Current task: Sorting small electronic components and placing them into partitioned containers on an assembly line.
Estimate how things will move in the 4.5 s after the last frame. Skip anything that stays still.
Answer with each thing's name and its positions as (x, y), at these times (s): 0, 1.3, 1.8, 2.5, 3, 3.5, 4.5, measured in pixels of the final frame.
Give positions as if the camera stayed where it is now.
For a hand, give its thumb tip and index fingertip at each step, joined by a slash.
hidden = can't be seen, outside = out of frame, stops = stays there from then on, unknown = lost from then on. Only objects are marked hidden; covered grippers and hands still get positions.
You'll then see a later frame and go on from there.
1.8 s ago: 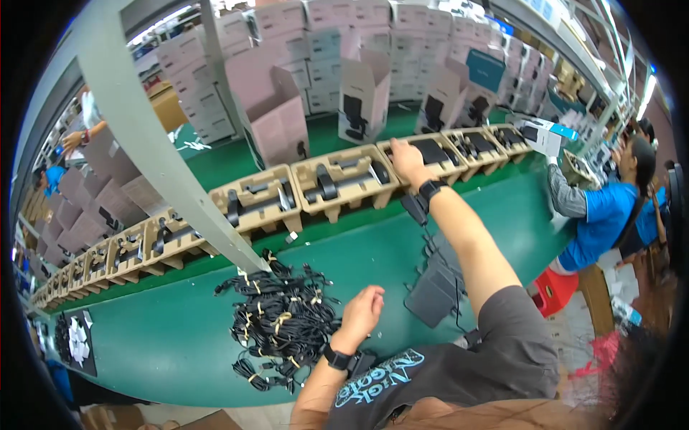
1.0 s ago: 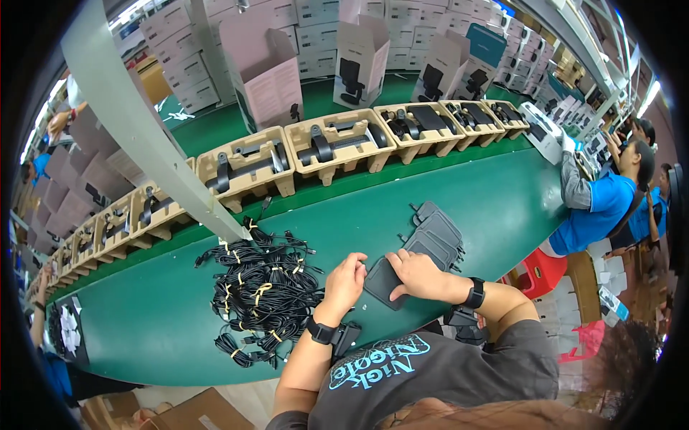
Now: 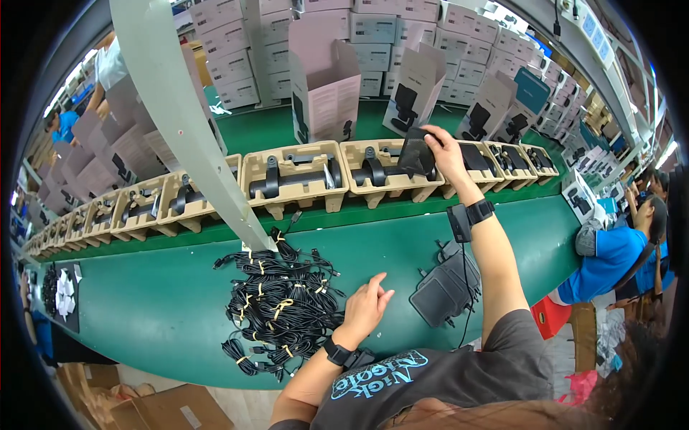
dark gray rectangular plate: (418, 152) (396, 158) stops
bundled black cable: hidden (286, 235) (332, 259) (337, 268) (362, 168) (369, 149) (371, 157)
left hand: (391, 294)/(385, 276) (375, 290)/(368, 276) (334, 270)/(346, 270) (327, 276)/(331, 264) (333, 285)/(337, 272) (327, 287)/(331, 278) (310, 289)/(315, 282)
right hand: (429, 136)/(426, 127) (288, 230)/(283, 225) (337, 261)/(332, 258) (342, 277)/(337, 251) (365, 179)/(377, 170) (365, 148)/(379, 149) (381, 145)/(385, 147)

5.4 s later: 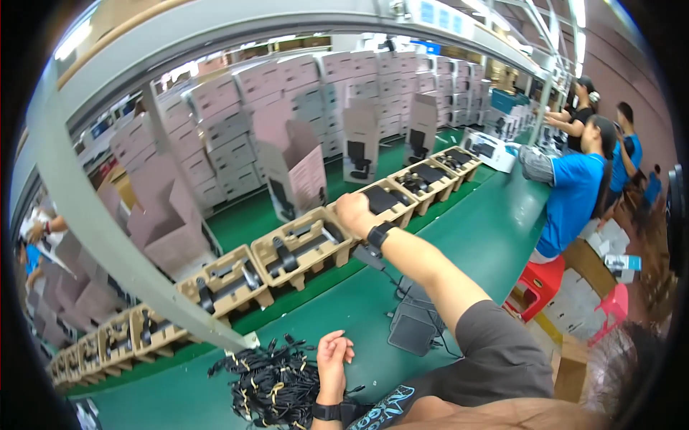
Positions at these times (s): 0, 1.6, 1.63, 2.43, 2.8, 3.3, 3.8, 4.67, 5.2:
dark gray rectangular plate: (410, 333) (389, 345) (387, 346) (349, 368) (309, 238) (310, 226) (295, 239) stops
bundled black cable: hidden hidden hidden (208, 376) (204, 377) (208, 383) (248, 386) (257, 347) (271, 233)
left hand: (345, 341)/(344, 333) (333, 352)/(331, 346) (332, 352)/(330, 346) (335, 376)/(331, 365) (223, 385)/(212, 368) (223, 385)/(211, 375) (261, 383)/(232, 370) (290, 372)/(287, 364) (314, 381)/(307, 373)
right hand: (342, 210)/(346, 211) (395, 359)/(401, 324) (398, 365)/(402, 326) (370, 353)/(359, 344) (322, 228)/(321, 219) (315, 215)/(318, 206) (268, 378)/(256, 369) (282, 349)/(268, 335) (277, 236)/(284, 229)

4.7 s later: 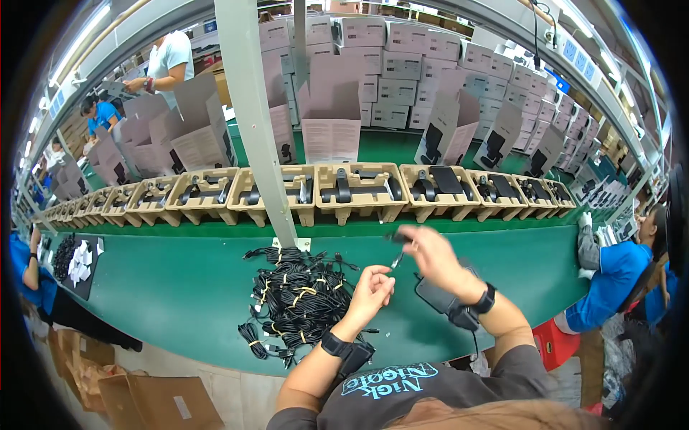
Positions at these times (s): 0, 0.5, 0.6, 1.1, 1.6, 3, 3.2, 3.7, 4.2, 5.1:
dark gray rectangular plate: (434, 296) (434, 296) (434, 296) (434, 296) (434, 296) (380, 177) (374, 181) (363, 176) stops
bundled black cable: (402, 241) (422, 166) (418, 170) (415, 178) (416, 178) stops
bundled black cable: hidden hidden hidden hidden hidden (249, 254) (249, 254) (237, 254) (248, 261) (358, 219)
left hand: (394, 281)/(392, 274) (394, 303)/(390, 295) (393, 303)/(389, 295) (385, 304)/(384, 296) (374, 302)/(377, 297) (358, 297)/(357, 287) (359, 297)/(360, 287) (358, 296)/(362, 294) (349, 295)/(353, 281) (358, 285)/(363, 288)
right hand: (408, 256)/(404, 238) (421, 171)/(427, 169) (421, 172)/(424, 169) (414, 182)/(419, 177) (416, 186)/(415, 183) (376, 158)/(373, 154) (370, 170)/(368, 160) (249, 257)/(240, 246) (252, 265)/(253, 247) (362, 211)/(349, 217)

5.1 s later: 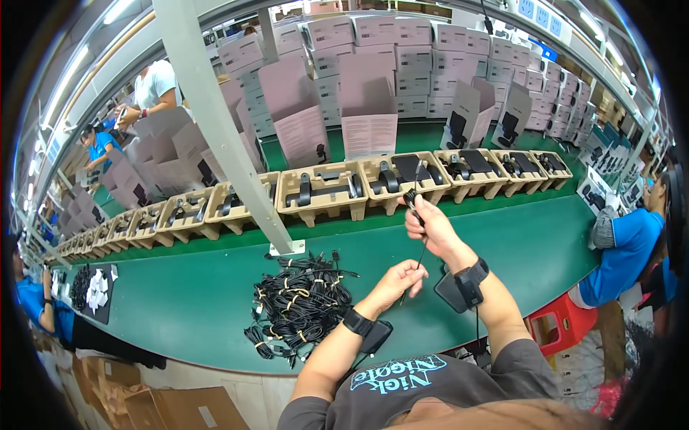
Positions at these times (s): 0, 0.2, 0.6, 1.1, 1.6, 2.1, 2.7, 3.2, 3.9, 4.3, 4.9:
bundled black cable: (413, 206) (406, 241) (399, 186) (377, 161) (381, 169) (380, 168) (379, 167) (386, 167) (375, 170) (422, 181) hidden
left hand: (421, 268)/(424, 271) (400, 258)/(404, 263) (399, 265)/(398, 259) (395, 274)/(398, 268) (390, 274)/(394, 269) (385, 277)/(389, 270) (374, 277)/(378, 272) (369, 276)/(372, 271) (359, 283)/(362, 278) (369, 276)/(371, 268) (465, 346)/(486, 339)
right hand: (418, 199)/(405, 206) (410, 237)/(414, 233) (405, 201)/(400, 187) (378, 164)/(385, 156) (386, 166)/(386, 165) (377, 171)/(381, 169) (377, 177)/(377, 175) (387, 164)/(387, 159) (384, 170)/(385, 168) (488, 198)/(483, 187) (446, 391)/(440, 393)

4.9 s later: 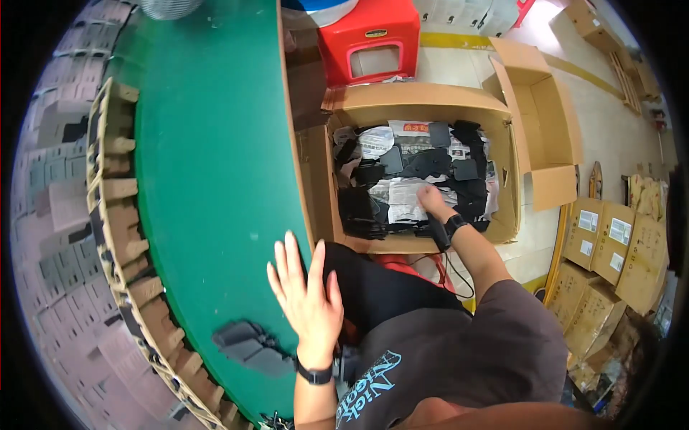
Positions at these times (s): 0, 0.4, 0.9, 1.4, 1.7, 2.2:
left hand: (331, 276)/(323, 245) (327, 294)/(323, 280) (340, 327)/(337, 304) (326, 315)/(323, 301) (339, 300)/(334, 284) (336, 319)/(325, 302)
right hand: (417, 190)/(418, 196) (367, 213)/(376, 197) (369, 241)/(365, 212) (374, 239)/(367, 217) (361, 243)/(353, 226) (358, 232)/(342, 223)

